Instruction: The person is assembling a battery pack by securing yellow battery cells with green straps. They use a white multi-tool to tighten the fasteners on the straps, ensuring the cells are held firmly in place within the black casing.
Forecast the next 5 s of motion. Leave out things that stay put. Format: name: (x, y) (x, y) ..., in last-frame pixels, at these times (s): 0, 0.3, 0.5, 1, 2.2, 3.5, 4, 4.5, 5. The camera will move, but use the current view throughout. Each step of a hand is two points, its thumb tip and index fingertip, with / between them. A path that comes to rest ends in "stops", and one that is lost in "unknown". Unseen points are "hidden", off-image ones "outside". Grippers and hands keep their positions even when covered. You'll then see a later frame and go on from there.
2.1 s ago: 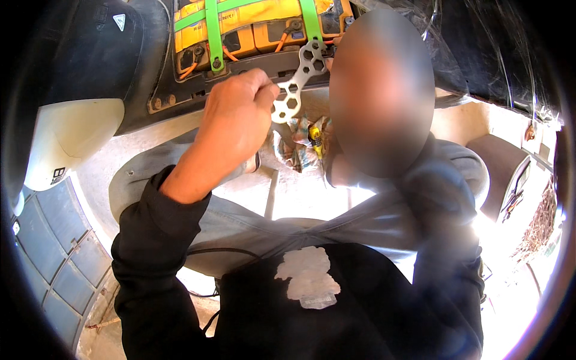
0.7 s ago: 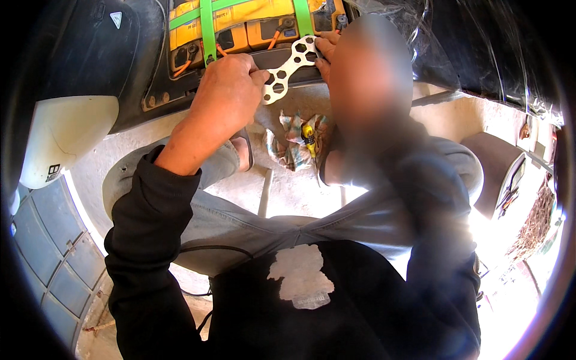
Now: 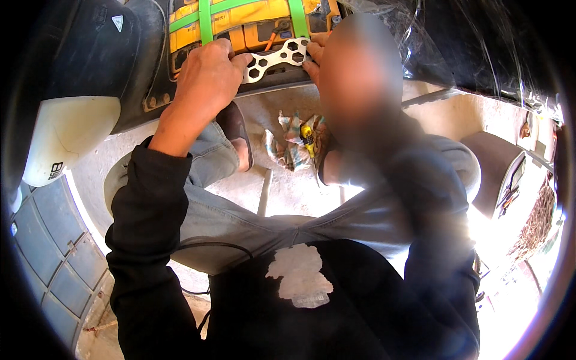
white metal multi-hole wrench: (275, 58) (275, 58) (273, 58) (278, 58) (265, 48) (265, 29) (272, 26) stops
left hand: (246, 56)/(227, 62) (247, 53)/(228, 58) (254, 70)/(237, 63) (253, 81)/(242, 54) (234, 40)/(232, 53) outside/(238, 3) outside outside/(256, 1) outside
right hand: (315, 65)/(317, 54) (311, 61)/(314, 51) (313, 60)/(313, 47) (319, 54)/(321, 47) (371, 17)/(370, 22) (379, 17)/(374, 21) (365, 20)/(364, 17) (372, 20)/(369, 20) (377, 27)/(371, 28)

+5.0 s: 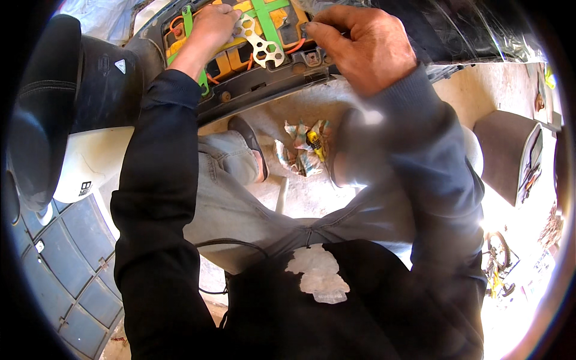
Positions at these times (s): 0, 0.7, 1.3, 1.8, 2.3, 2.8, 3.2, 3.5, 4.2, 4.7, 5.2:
white metal multi-hole wrench: (256, 41) (261, 42) (269, 43) (274, 41) (269, 43) (271, 39) (273, 33) (273, 33) (269, 26) (164, 58) (311, 114)
left hand: (239, 12)/(237, 20) (244, 11)/(236, 10) (239, 3)/(244, 3) (270, 6)/(262, 4) (266, 13)/(256, 7) (268, 10)/(257, 6) (244, 16)/(238, 12) (255, 45)/(257, 43) (266, 31)/(264, 32) (156, 16)/(169, 22) (299, 120)/(291, 120)
right hand: (321, 27)/(321, 29) (310, 31)/(319, 28) (304, 33)/(310, 30) (290, 28)/(298, 24) (315, 32)/(322, 27) (306, 40)/(312, 36) (293, 41)/(296, 42) (287, 39)/(292, 38) (276, 31)/(283, 42) (313, 31)/(323, 37) (289, 59)/(308, 81)

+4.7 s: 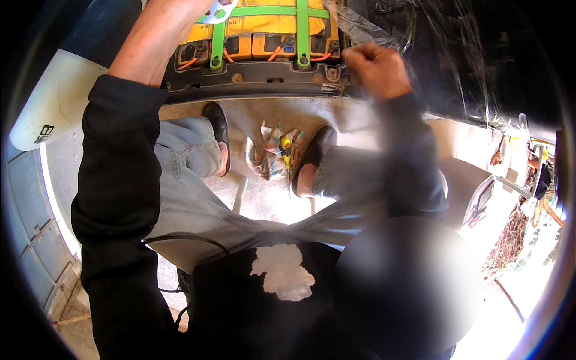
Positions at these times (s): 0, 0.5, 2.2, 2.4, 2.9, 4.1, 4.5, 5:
white metal multi-hole wrench: (219, 9) (322, 122) (326, 103) (324, 103) (284, 136) (281, 143) (268, 145) (255, 151)
left hand: outside (311, 124)/(301, 121) (294, 59)/(305, 56) (300, 60)/(302, 59) (290, 17)/(287, 7) (314, 71)/(315, 60) outside outside
right hand: (350, 55)/(351, 62) (328, 70)/(327, 93) (312, 104)/(317, 113) (312, 105)/(317, 113) (293, 134)/(299, 134) (282, 150)/(287, 144) (278, 145)/(285, 140) (259, 158)/(270, 152)

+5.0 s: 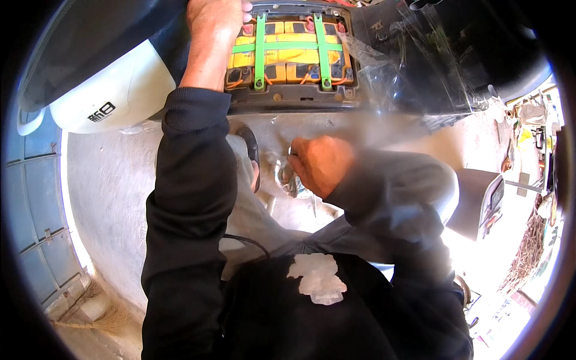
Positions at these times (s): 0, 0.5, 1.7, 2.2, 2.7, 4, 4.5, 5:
white metal multi-hole wrench: (291, 155) hidden hidden (262, 120) (309, 30) (282, 23) (285, 13) (280, 19)
left hand: outside outside (364, 15)/(366, 19) (397, 38)/(387, 41) (394, 16)/(390, 24) (387, 29)/(376, 36) (384, 28)/(374, 33) (388, 31)/(378, 35)
right hand: (294, 160)/(303, 156) (280, 160)/(283, 158) (270, 135)/(274, 129) (276, 113)/(277, 105) (300, 17)/(302, 20) (293, 20)/(294, 23) (296, 6)/(296, 11) (287, 27)/(288, 22)

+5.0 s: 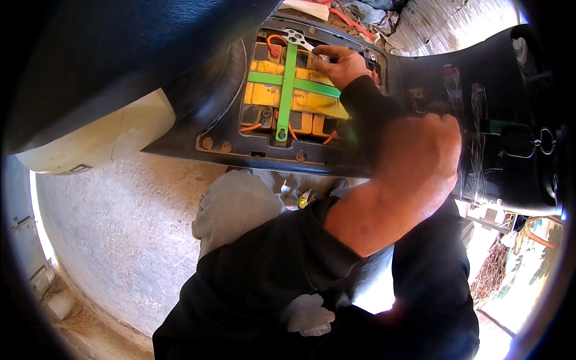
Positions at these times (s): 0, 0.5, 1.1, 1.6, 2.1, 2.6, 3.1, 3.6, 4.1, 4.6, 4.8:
white metal multi-hole wrench: (308, 46) (305, 46) (308, 52) (305, 55) (306, 55) (312, 55) (303, 52) (310, 54) (307, 52) (300, 52) (297, 52)
left hand: (451, 144)/(441, 144) (450, 145)/(440, 145) (448, 145)/(438, 145) (447, 147)/(438, 145) (446, 145)/(438, 143) (447, 137)/(438, 137) (425, 134)/(416, 136) (445, 147)/(440, 150) (442, 124)/(431, 127) (346, 54)/(340, 52) (278, 25)/(272, 24)
right hand: (315, 59)/(314, 52) (311, 63)/(312, 52) (313, 69)/(315, 57) (308, 73)/(312, 61) (310, 73)/(313, 62) (313, 75)/(319, 61) (306, 68)/(311, 52) (308, 70)/(319, 55) (307, 64)/(315, 55) (311, 60)/(318, 57) (297, 62)/(307, 58)

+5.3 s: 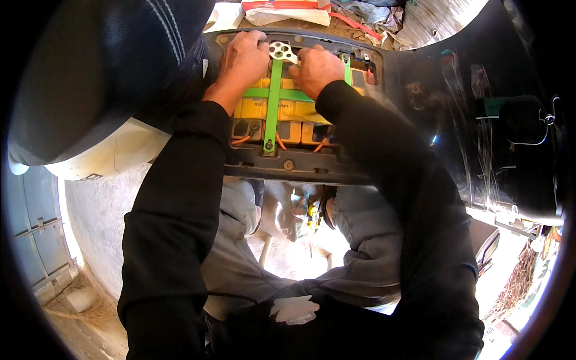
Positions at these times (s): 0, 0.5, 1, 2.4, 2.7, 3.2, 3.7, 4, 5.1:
white metal multi-hole wrench: (292, 58) (294, 58) (307, 54) (301, 56) (289, 57) (294, 52) (293, 54) stops
left hand: (264, 41)/(264, 36) (276, 45)/(275, 33) (279, 46)/(277, 36) (281, 44)/(278, 33) (282, 44)/(277, 32) (281, 46)/(276, 35) (284, 47)/(279, 35) (285, 56)/(283, 38) (268, 54)/(274, 30)
right hand: (294, 65)/(303, 60) (296, 67)/(304, 65) (306, 64)/(317, 60) (306, 64)/(312, 62) (289, 68)/(301, 69) (300, 57)/(305, 55) (298, 62)/(306, 61) (295, 62)/(303, 58) (298, 70)/(306, 56)

